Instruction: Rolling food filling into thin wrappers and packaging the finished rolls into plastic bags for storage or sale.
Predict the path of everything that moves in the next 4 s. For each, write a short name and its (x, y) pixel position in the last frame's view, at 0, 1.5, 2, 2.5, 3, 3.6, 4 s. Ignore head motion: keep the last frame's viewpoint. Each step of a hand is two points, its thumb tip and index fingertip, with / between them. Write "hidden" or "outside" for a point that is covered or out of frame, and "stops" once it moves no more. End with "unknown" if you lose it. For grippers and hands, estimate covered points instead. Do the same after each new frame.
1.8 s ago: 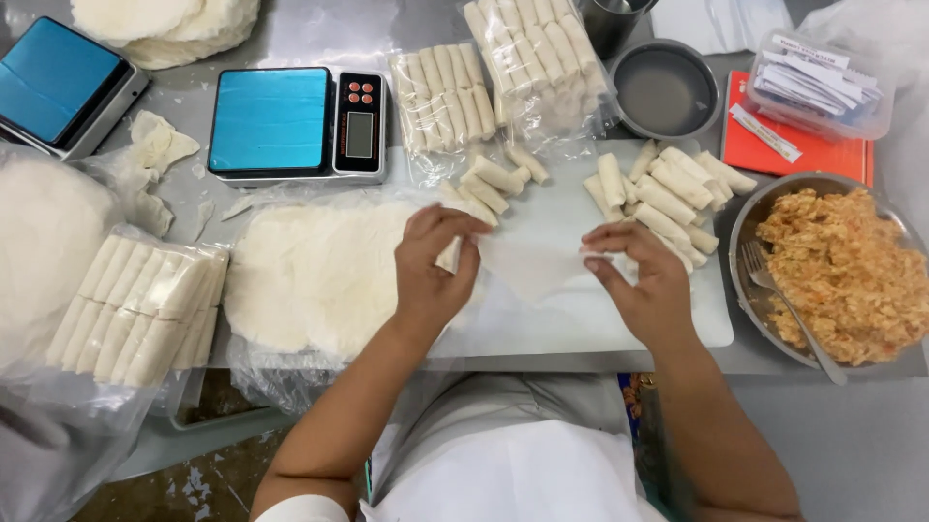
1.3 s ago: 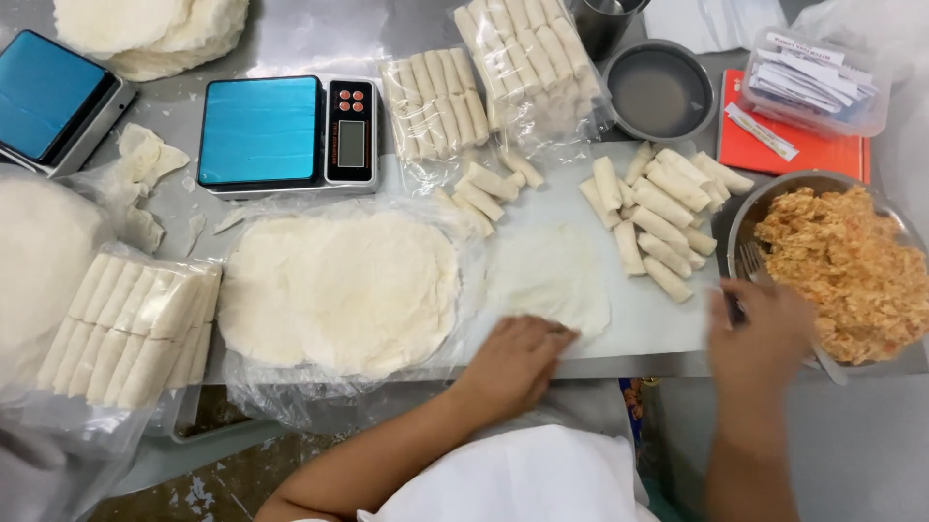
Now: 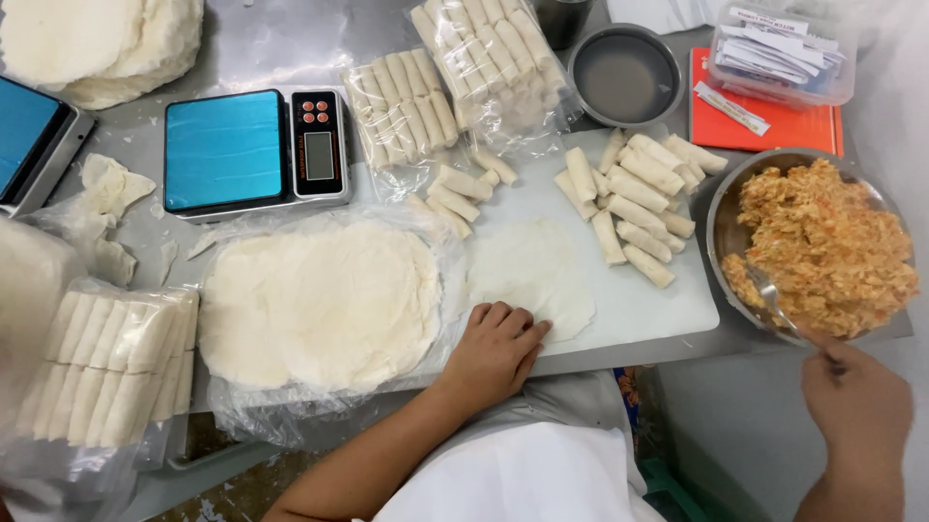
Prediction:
metal fork: (784, 312) (580, 318) (591, 311) (573, 319) (571, 306) (756, 283) (751, 279)
thin spring roll wrapper: (534, 278) (534, 278) (534, 278) (534, 278) (534, 278) (543, 260) (537, 263)
left hand: (536, 342)/(546, 327) (520, 345)/(522, 347) (523, 347)/(524, 347) (520, 353)/(522, 350) (514, 353)/(519, 349) (513, 254)/(525, 239) (517, 307)/(547, 276)
right hand: (827, 358)/(806, 336) (628, 334)/(614, 333) (652, 348)/(619, 325) (624, 330)/(620, 330) (627, 316)/(615, 312) (786, 329)/(777, 298) (682, 303)/(704, 278)

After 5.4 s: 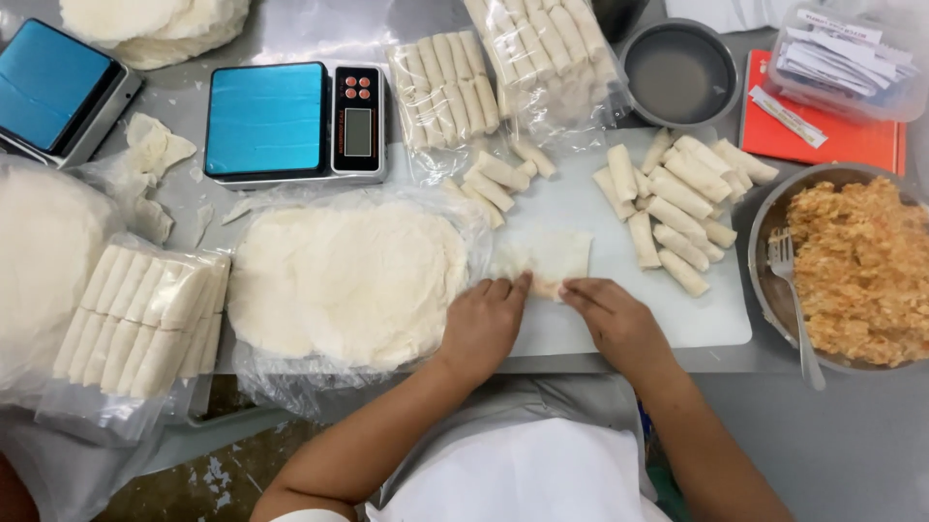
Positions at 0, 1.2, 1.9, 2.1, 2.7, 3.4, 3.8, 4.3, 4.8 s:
thin spring roll wrapper: (549, 267) (561, 272) (561, 276) (560, 267) (566, 258) (567, 271) (562, 298) (730, 225) (730, 225)
thin spring roll wrapper: hidden hidden hidden hidden hidden hidden hidden (387, 280) (239, 265)
left hand: (510, 299)/(525, 280) (559, 342)/(570, 286) (551, 334)/(560, 280) (536, 290)/(556, 285) (537, 279)/(551, 259) (536, 274)/(553, 261) (562, 306)/(563, 263) (422, 291)/(427, 288) (197, 256)/(216, 242)
right hand: (573, 300)/(560, 293) (554, 285)/(547, 229) (580, 324)/(595, 261) (572, 296)/(569, 287) (576, 282)/(572, 265) (578, 275)/(578, 263) (551, 317)/(561, 288) (615, 252)/(659, 220) (431, 339)/(424, 293)

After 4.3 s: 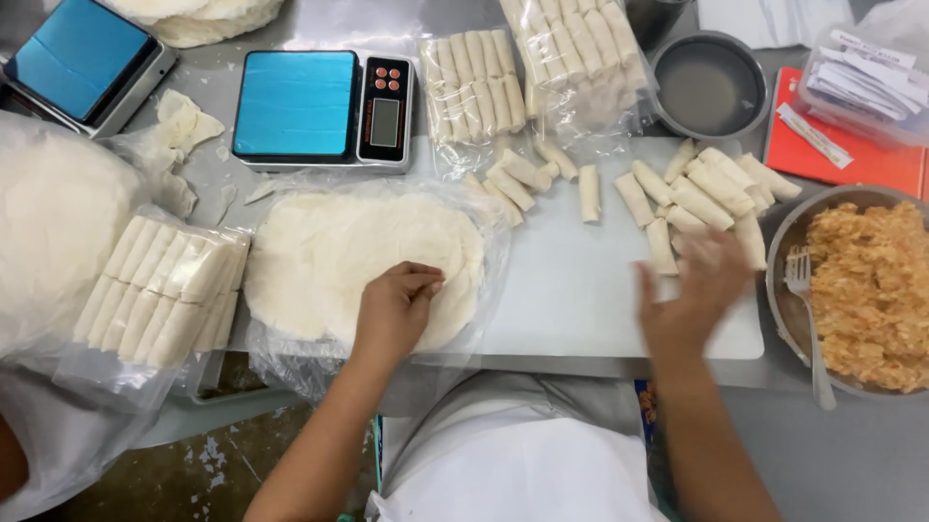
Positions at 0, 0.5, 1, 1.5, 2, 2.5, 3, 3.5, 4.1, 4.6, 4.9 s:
metal fork: (809, 313) (809, 313) (809, 313) (809, 313) (809, 313) (809, 313) (809, 313) (826, 343) (817, 338) (637, 332) (747, 296)
thin spring roll wrapper: (406, 273) (265, 247) (533, 330) (592, 292) (591, 295) (608, 317) (598, 308) stops
left hand: (440, 287)/(444, 283) (228, 235)/(245, 223) (505, 286)/(506, 259) (530, 289)/(554, 281) (549, 337)/(566, 333) (572, 301)/(576, 310) (531, 348)/(545, 355) (582, 358)/(600, 318) (580, 351)/(605, 310) (553, 355)/(563, 353) (572, 338)/(567, 336)
right hand: (635, 260)/(682, 232) (445, 334)/(441, 289) (525, 286)/(532, 283) (654, 344)/(619, 333) (600, 361)/(623, 335) (665, 325)/(666, 328) (684, 369)/(689, 361) (843, 400)/(839, 389) (848, 403)/(819, 385) (681, 360)/(652, 347) (777, 344)/(774, 338)

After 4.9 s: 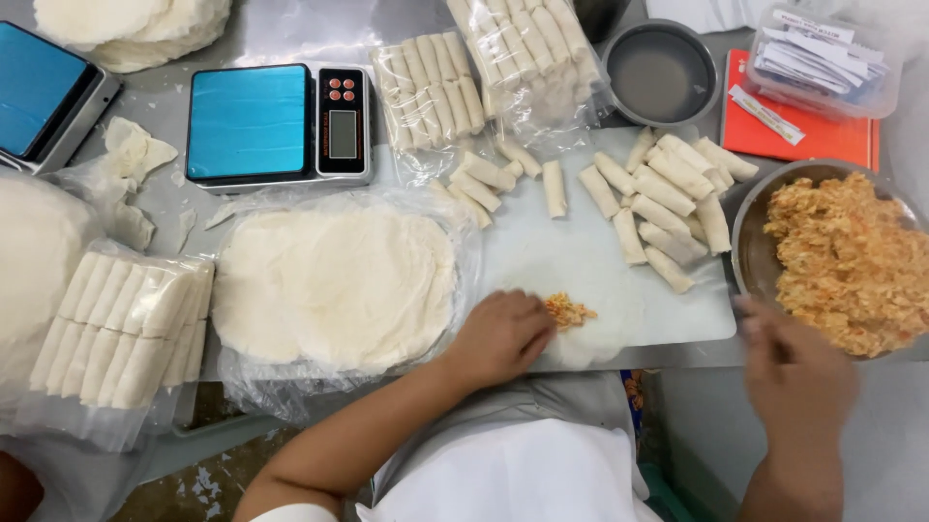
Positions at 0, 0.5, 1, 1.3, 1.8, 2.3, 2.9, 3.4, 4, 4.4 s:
metal fork: (711, 278) (773, 277) stops
thin spring roll wrapper: (566, 304) (570, 274) (574, 280) (552, 271) (559, 280) (561, 282) (557, 281) (563, 275) (570, 263) (568, 267)
left hand: (550, 334)/(544, 332) (554, 312)/(580, 284) (543, 307)/(562, 293) (516, 299)/(526, 287) (538, 337)/(561, 310) (543, 341)/(565, 305) (544, 342)/(566, 305) (533, 289)/(556, 274) (533, 276)/(556, 257) (544, 278)/(558, 242)
right hand: (747, 321)/(744, 315) (594, 316)/(605, 276) (602, 306)/(632, 332) (574, 305)/(560, 292) (564, 331)/(573, 293) (626, 115)/(638, 101) (549, 295)/(547, 229) (579, 294)/(576, 282) (570, 281)/(575, 257) (560, 292)/(583, 241)

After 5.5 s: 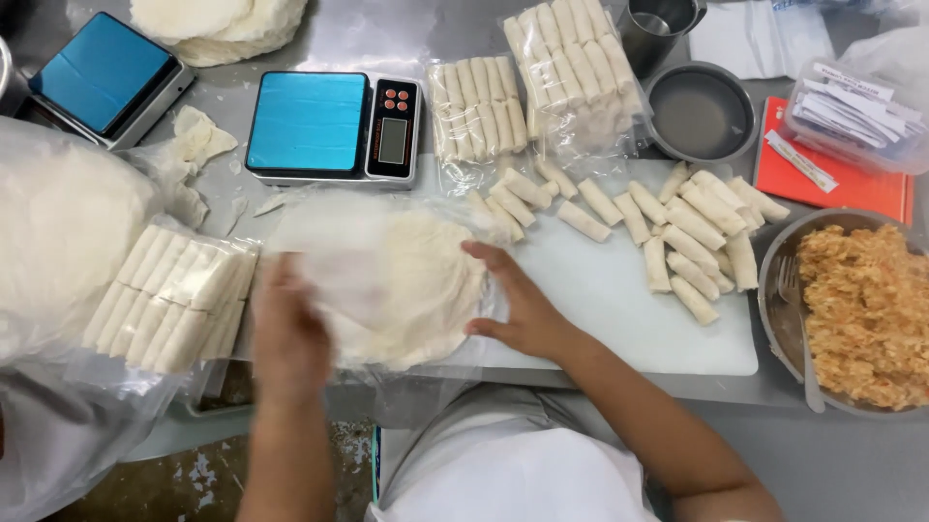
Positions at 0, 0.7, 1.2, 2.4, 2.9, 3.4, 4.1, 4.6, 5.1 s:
metal fork: (800, 319) (800, 319) (872, 305) (622, 333) (717, 319) (815, 332) stops
thin spring roll wrapper: (331, 261) (606, 310) (597, 319) (597, 319) (598, 312) (601, 297) (598, 300) (595, 278) (588, 301)
left hand: (307, 287)/(301, 249) (514, 299)/(536, 307) (581, 348)/(593, 316) (567, 360)/(559, 363) (579, 332)/(581, 335) (576, 329)/(604, 313) (572, 328)/(597, 319) (565, 317)/(581, 284) (581, 373)/(596, 323)
right hand: (464, 325)/(466, 249) (595, 391)/(602, 373) (864, 378)/(875, 328) (661, 367)/(638, 363) (740, 361)/(728, 396) (711, 280)/(721, 281) (608, 341)/(613, 336) (587, 315)/(599, 311) (609, 330)/(598, 314)

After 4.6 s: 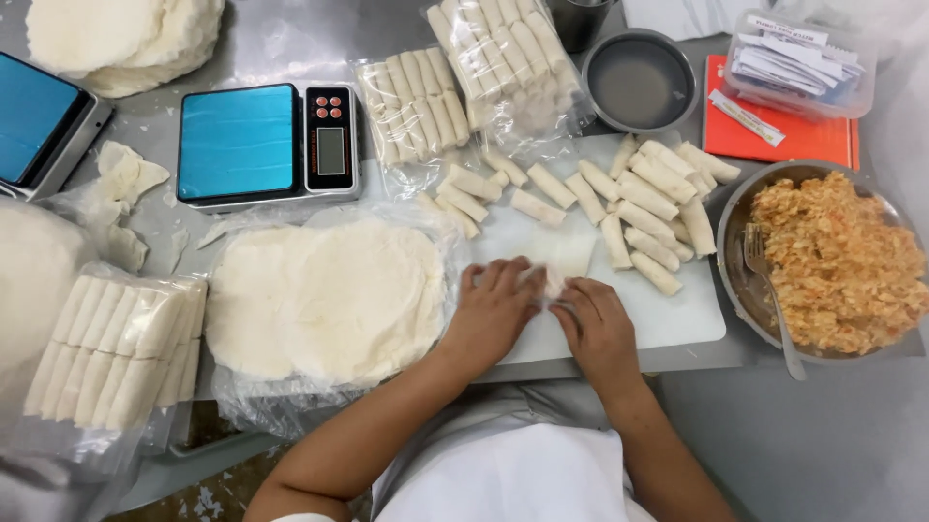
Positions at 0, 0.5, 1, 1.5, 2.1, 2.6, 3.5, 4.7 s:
thin spring roll wrapper: (557, 264) (552, 288) (553, 285) (551, 287) (554, 275) (557, 272) (551, 295) (542, 163)
thin spring roll wrapper: hidden hidden hidden hidden hidden hidden (365, 300) (485, 333)
left hand: (532, 308)/(543, 273) (551, 363)/(559, 311) (547, 355)/(560, 313) (551, 362)/(560, 315) (523, 304)/(554, 278) (524, 281)/(542, 259) (544, 304)/(545, 262) (437, 303)/(427, 276)
right hand: (553, 303)/(563, 297) (574, 316)/(563, 300) (598, 196)/(597, 155) (550, 288)/(561, 227) (565, 307)/(558, 277) (565, 285)/(563, 262) (543, 320)/(545, 292) (504, 281)/(487, 280)

